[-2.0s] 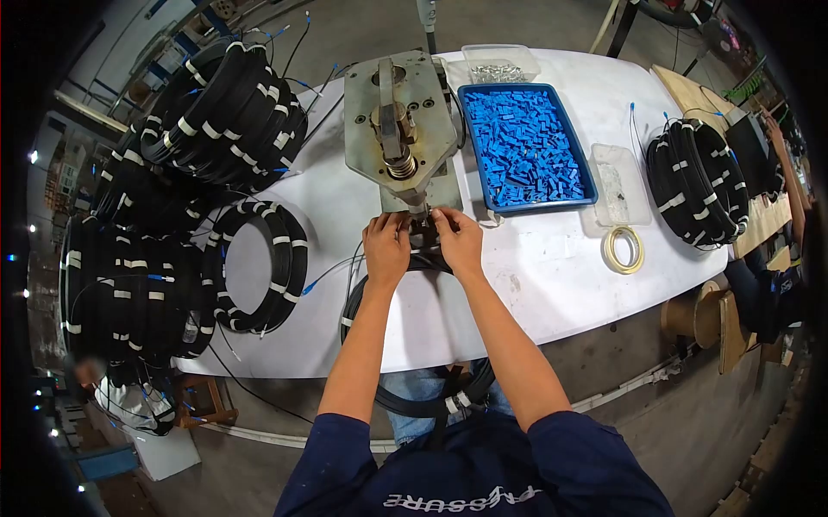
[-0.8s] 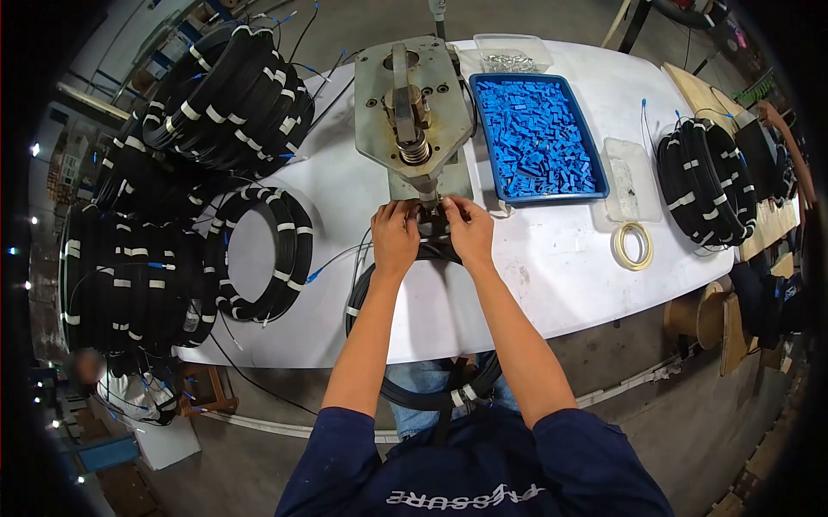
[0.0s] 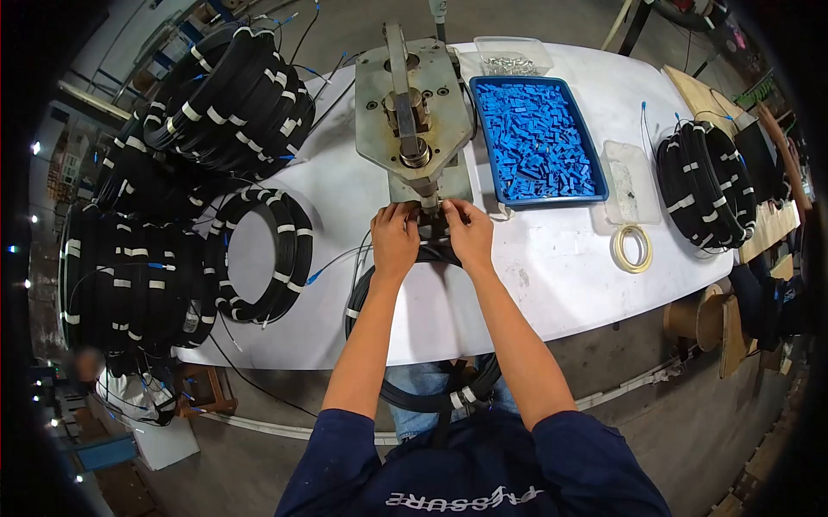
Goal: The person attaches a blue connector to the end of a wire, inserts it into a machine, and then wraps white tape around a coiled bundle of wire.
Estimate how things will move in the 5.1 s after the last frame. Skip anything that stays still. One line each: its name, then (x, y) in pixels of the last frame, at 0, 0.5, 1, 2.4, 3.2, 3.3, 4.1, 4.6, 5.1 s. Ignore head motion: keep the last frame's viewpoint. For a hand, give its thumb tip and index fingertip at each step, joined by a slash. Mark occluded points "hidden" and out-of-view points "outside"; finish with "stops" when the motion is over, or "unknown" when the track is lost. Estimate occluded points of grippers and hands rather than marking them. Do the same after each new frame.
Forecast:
coiled black cable with white tape: (424, 328) (424, 329) (425, 329) (475, 344) (528, 315) (527, 313) (520, 319) (525, 321) (528, 321)
small blue connector housing: hidden hidden hidden hidden hidden hidden hidden (537, 187) (519, 201)
left hand: (412, 216)/(415, 208) (411, 216)/(415, 207) (411, 216)/(414, 207) (477, 238)/(473, 236) (526, 214)/(526, 199) (518, 213)/(518, 200) (506, 201)/(505, 196) stops

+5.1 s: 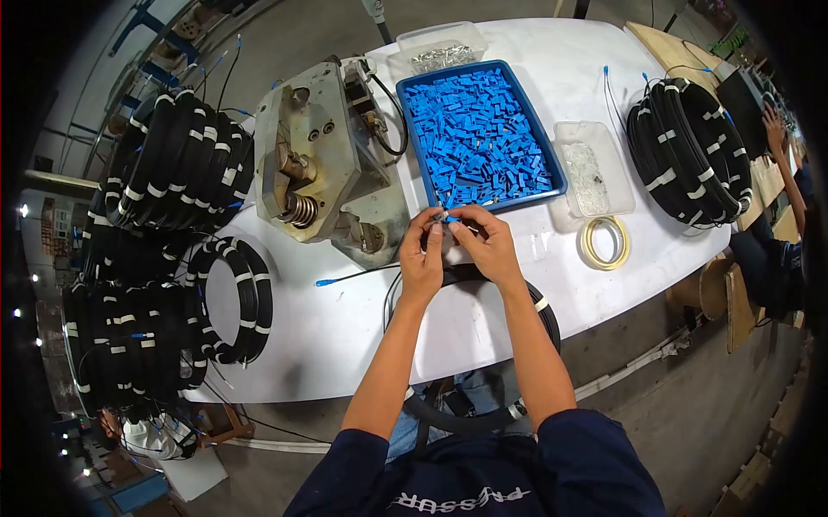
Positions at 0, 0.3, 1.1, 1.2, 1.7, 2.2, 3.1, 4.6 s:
left hand: (437, 227)/(441, 215) (437, 224)/(442, 215) (441, 223)/(450, 225) (440, 224)/(450, 227) (441, 223)/(453, 229) (441, 223)/(452, 230) (445, 224)/(453, 227) (441, 225)/(446, 228)
right hand: (454, 224)/(450, 212) (448, 227)/(449, 216) (455, 221)/(454, 209) (456, 221)/(455, 209) (456, 223)/(456, 211) (457, 223)/(455, 211) (464, 220)/(466, 203) (454, 225)/(451, 217)

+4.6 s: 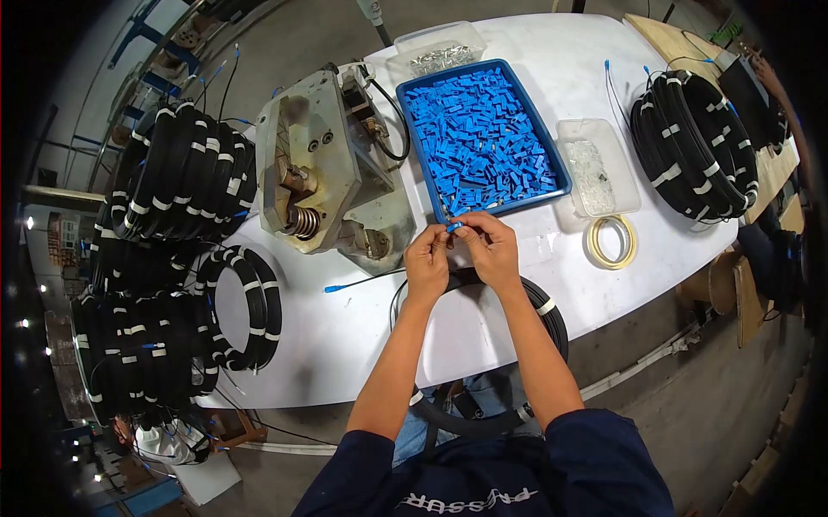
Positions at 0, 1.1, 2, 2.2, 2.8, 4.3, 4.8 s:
right hand: (458, 229)/(454, 222) (459, 227)/(454, 222) (459, 227)/(457, 223) (458, 229)/(456, 224) (468, 219)/(462, 214) (465, 223)/(460, 201) (464, 222)/(463, 207)

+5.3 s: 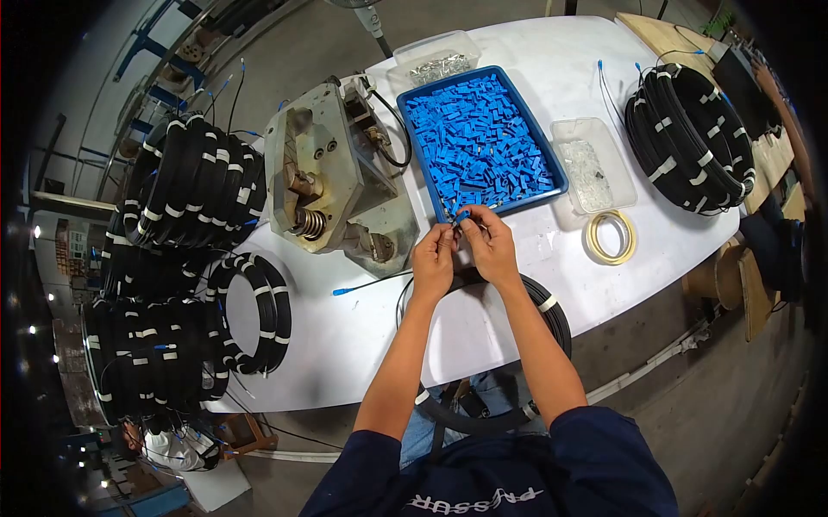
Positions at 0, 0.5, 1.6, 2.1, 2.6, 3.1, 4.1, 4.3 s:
left hand: (450, 229)/(456, 233) (452, 229)/(457, 234) (452, 231)/(458, 239) (451, 231)/(454, 232) (446, 229)/(447, 234) (449, 230)/(448, 234) (450, 245)/(440, 225) (427, 266)/(425, 251)

